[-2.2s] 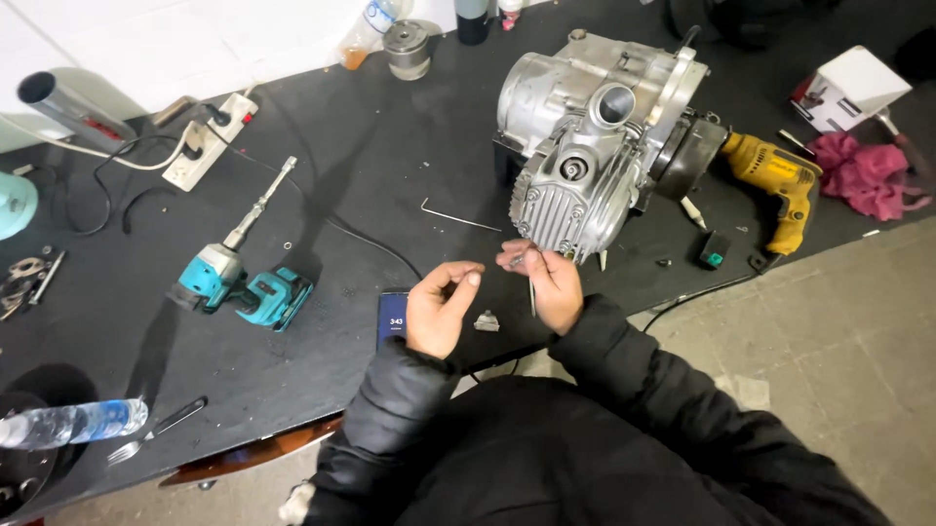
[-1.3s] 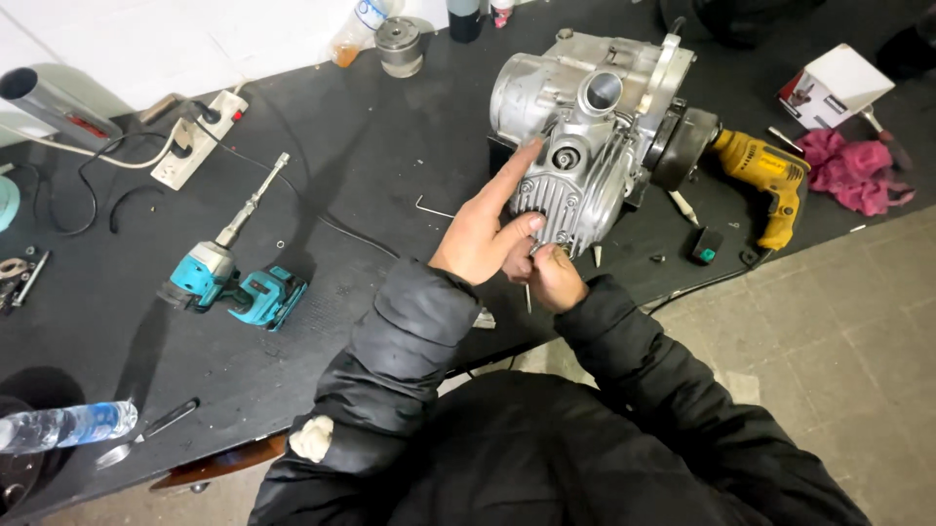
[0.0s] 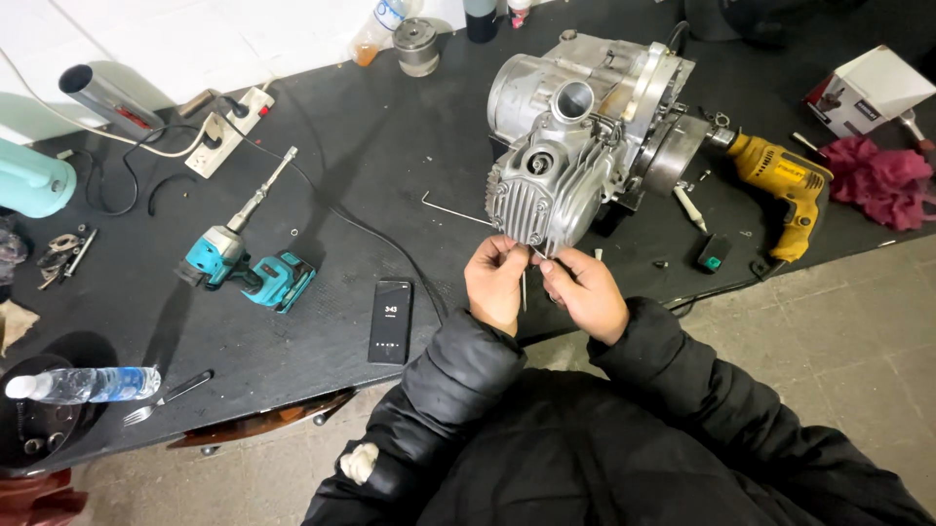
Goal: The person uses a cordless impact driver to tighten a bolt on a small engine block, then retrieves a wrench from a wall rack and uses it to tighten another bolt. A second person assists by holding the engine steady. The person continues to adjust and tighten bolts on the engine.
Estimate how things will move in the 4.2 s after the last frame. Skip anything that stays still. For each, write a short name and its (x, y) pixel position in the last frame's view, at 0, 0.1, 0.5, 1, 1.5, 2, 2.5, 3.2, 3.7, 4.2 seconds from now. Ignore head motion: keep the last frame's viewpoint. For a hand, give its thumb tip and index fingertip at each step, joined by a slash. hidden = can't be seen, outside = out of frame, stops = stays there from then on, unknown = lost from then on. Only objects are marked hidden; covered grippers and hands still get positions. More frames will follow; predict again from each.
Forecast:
small silver wrench: (543, 259) (544, 260) (543, 262) (523, 280) (505, 275) (490, 271) (631, 341) (634, 267) (646, 260) (646, 260)
left hand: (522, 248)/(521, 246) (523, 248)/(521, 246) (523, 247)/(518, 249) (533, 186)/(531, 108) (543, 187)/(537, 111) (499, 202)/(494, 133) (522, 254)/(525, 260) (495, 248)/(498, 256) (494, 248)/(495, 261) (490, 240)/(495, 251)
right hand: (546, 267)/(534, 268) (548, 269)/(534, 268) (547, 270)/(535, 272) (512, 258)/(503, 274) (492, 236)/(485, 246) (469, 263)/(471, 259) (619, 334)/(612, 352) (621, 286)/(637, 255) (667, 164)/(697, 116) (658, 195)/(688, 142)

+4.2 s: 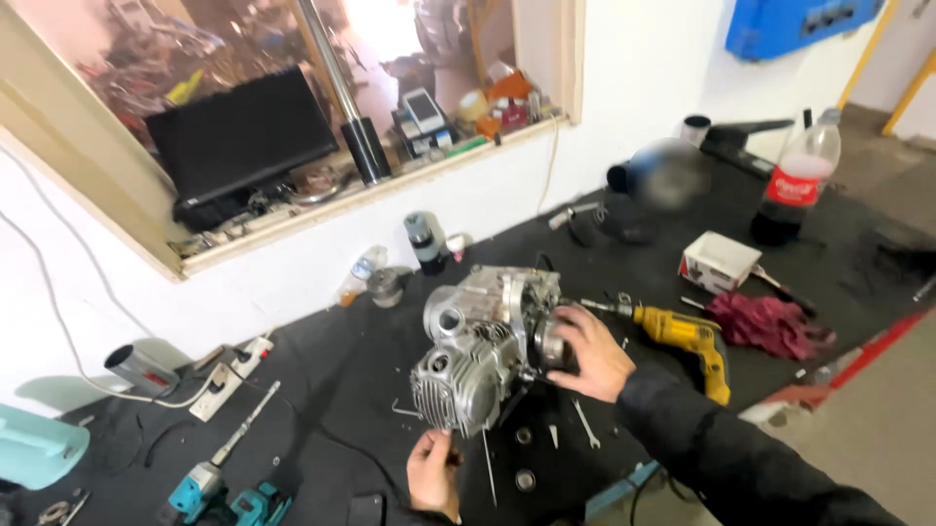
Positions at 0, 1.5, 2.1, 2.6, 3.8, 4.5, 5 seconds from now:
right hand: (555, 368)/(556, 327) (549, 338)/(562, 306) (547, 343)/(560, 305) (551, 370)/(555, 314) (544, 349)/(560, 305) (545, 340)/(561, 306) (551, 373)/(552, 319)

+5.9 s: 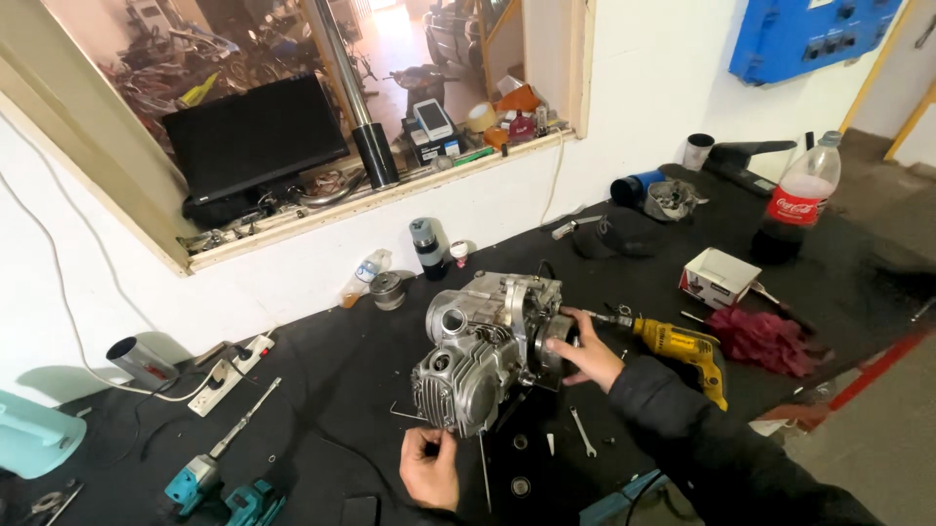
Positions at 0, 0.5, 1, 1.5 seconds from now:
right hand: (545, 343)/(561, 313) (553, 379)/(550, 333) (552, 383)/(543, 339) (555, 355)/(557, 318)

